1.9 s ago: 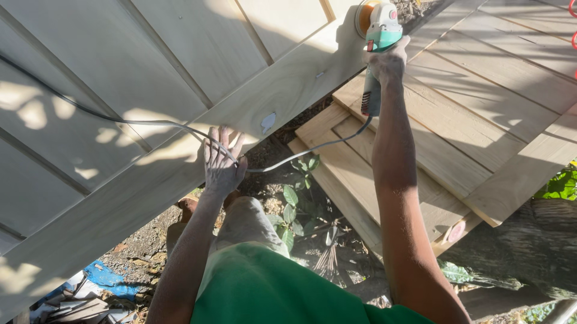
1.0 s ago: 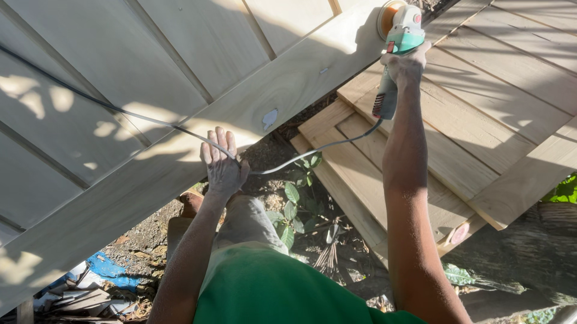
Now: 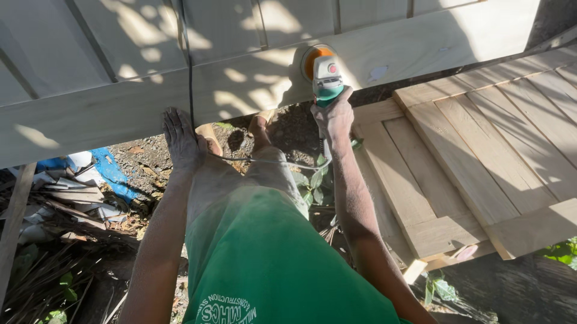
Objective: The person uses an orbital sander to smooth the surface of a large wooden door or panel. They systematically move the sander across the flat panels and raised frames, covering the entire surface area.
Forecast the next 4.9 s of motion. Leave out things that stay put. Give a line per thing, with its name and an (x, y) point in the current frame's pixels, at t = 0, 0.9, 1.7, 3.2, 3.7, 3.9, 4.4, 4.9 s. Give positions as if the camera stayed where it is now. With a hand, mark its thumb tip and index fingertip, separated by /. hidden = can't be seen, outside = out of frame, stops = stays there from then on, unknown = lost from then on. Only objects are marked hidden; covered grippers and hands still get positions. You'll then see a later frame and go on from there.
green and white corded sander with orange disc: (327, 81) (89, 135) (122, 140) (205, 134) (20, 163) outside (80, 157) (145, 140)
left hand: (199, 136)/(176, 110) (41, 163)/(21, 143) (67, 164)/(39, 137) (183, 156)/(180, 165) (31, 185)/(35, 189) (11, 188)/(18, 189) (85, 179)/(84, 187) (150, 165)/(147, 166)
right hand: (317, 103)/(342, 89) (111, 156)/(108, 136) (131, 156)/(141, 142) (199, 148)/(216, 142) (39, 181)/(45, 159) (17, 184)/(23, 166) (93, 169)/(105, 161) (155, 157)/(169, 148)

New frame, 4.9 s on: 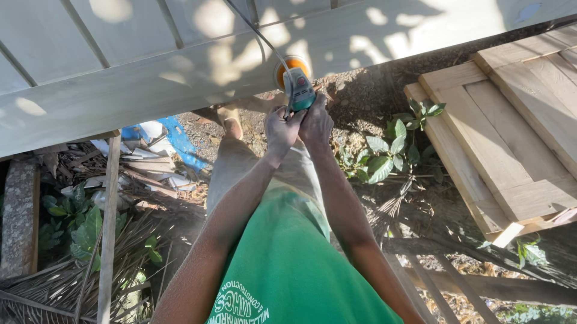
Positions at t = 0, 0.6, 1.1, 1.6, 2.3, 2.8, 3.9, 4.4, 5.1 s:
green and white corded sander with orange disc: (298, 88) (339, 63) (142, 121) (169, 104) (301, 68) (459, 32) outside outside outside
left hand: (306, 112)/(298, 115) (262, 121)/(265, 117) (174, 142)/(166, 119) (192, 143)/(191, 121) (322, 114)/(328, 92) (455, 80)/(461, 63) outside outside outside
right hand: (303, 107)/(318, 97) (328, 87)/(354, 70) (168, 136)/(167, 115) (195, 123)/(201, 108) (308, 89)/(313, 79) (473, 60)/(461, 55) outside outside outside

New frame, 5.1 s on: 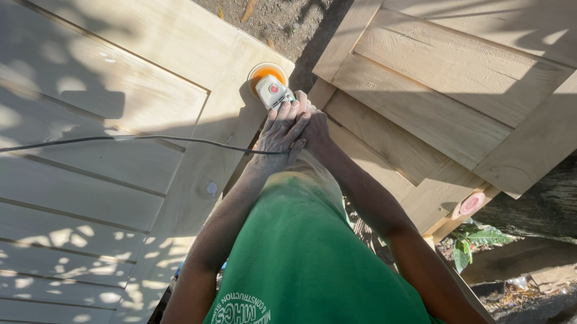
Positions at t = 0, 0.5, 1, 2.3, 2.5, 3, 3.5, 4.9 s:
green and white corded sander with orange disc: (273, 93) (245, 100) (235, 73) (246, 65) (232, 95) (271, 73) (238, 105) (162, 252)
left hand: (304, 140)/(306, 112) (282, 142)/(277, 115) (271, 113)/(268, 88) (283, 109)/(281, 85) (275, 130)/(268, 106) (300, 123)/(299, 99) (281, 141)/(273, 118) (165, 300)/(153, 292)
right hand: (289, 107)/(295, 94) (261, 113)/(267, 105) (252, 93)/(260, 79) (261, 92)/(270, 76) (250, 108)/(261, 94) (278, 97)/(292, 82) (254, 121)/(264, 104) (180, 256)/(168, 242)

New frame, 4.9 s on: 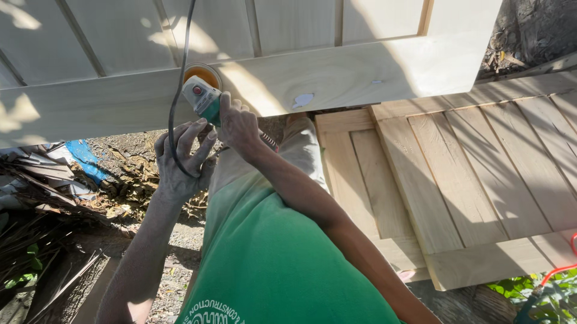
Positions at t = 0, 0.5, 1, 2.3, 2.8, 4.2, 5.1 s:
green and white corded sander with orange disc: (206, 100) (298, 83) (425, 76) (297, 118) outside outside hidden
left hand: (213, 153)/(214, 133) (215, 112)/(206, 86) (312, 96)/(310, 65) (239, 110)/(226, 81) (444, 66)/(467, 32) outside outside
right hand: (217, 124)/(229, 99) (293, 107)/(315, 89) (404, 91)/(438, 86) (294, 133)/(315, 120) (562, 111)/(572, 107) outside unknown

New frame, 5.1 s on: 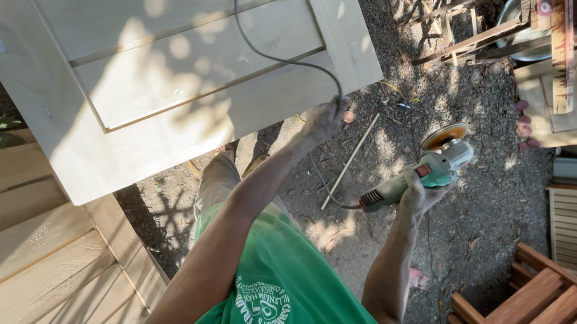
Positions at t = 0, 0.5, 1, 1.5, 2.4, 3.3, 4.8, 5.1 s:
green and white corded sander with orange disc: (428, 171) (383, 121) (292, 110) (236, 127) (309, 84) (158, 121) (147, 133) (114, 168)
left hand: (347, 104)/(349, 107) (318, 168)/(319, 161) (110, 161)/(74, 158) (115, 155)/(78, 148) (255, 134)/(250, 123) (170, 136)/(182, 135) (155, 151)/(173, 154) (126, 178)/(144, 174)
right hand: (410, 170)/(445, 163) (371, 145)/(404, 121) (286, 132)/(306, 108) (235, 148)/(250, 120) (299, 100)/(317, 76) (167, 137)/(173, 117) (158, 150)/(166, 131) (138, 178)/(135, 153)

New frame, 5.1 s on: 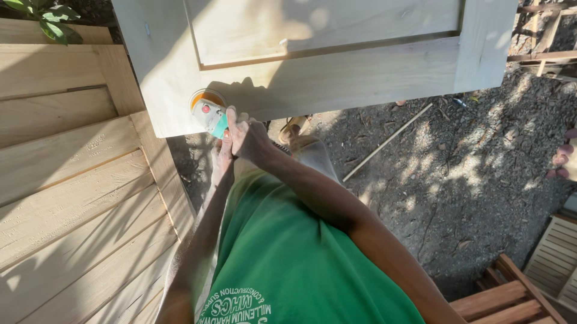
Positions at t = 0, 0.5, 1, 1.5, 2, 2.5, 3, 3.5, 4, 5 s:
green and white corded sander with orange disc: (213, 118) (403, 97) (411, 93) (210, 118) (305, 110) (471, 98) (524, 55) (514, 53) (523, 46) (503, 47)
left hand: (227, 134)/(237, 129) (243, 105)/(215, 75) (331, 140)/(327, 123) (220, 140)/(228, 132) (297, 140)/(289, 130) (351, 99)/(334, 68) (450, 87)/(451, 51) (379, 72)/(350, 59) (429, 74)/(409, 66) (393, 75)/(380, 71)
right hand: (232, 133)/(236, 107) (385, 114)/(417, 105) (392, 114)/(424, 103) (225, 136)/(233, 111) (304, 135)/(322, 115) (456, 122)/(488, 105) (510, 83)/(542, 61) (516, 78)/(534, 49) (538, 63)/(542, 32) (523, 50)/(520, 28)

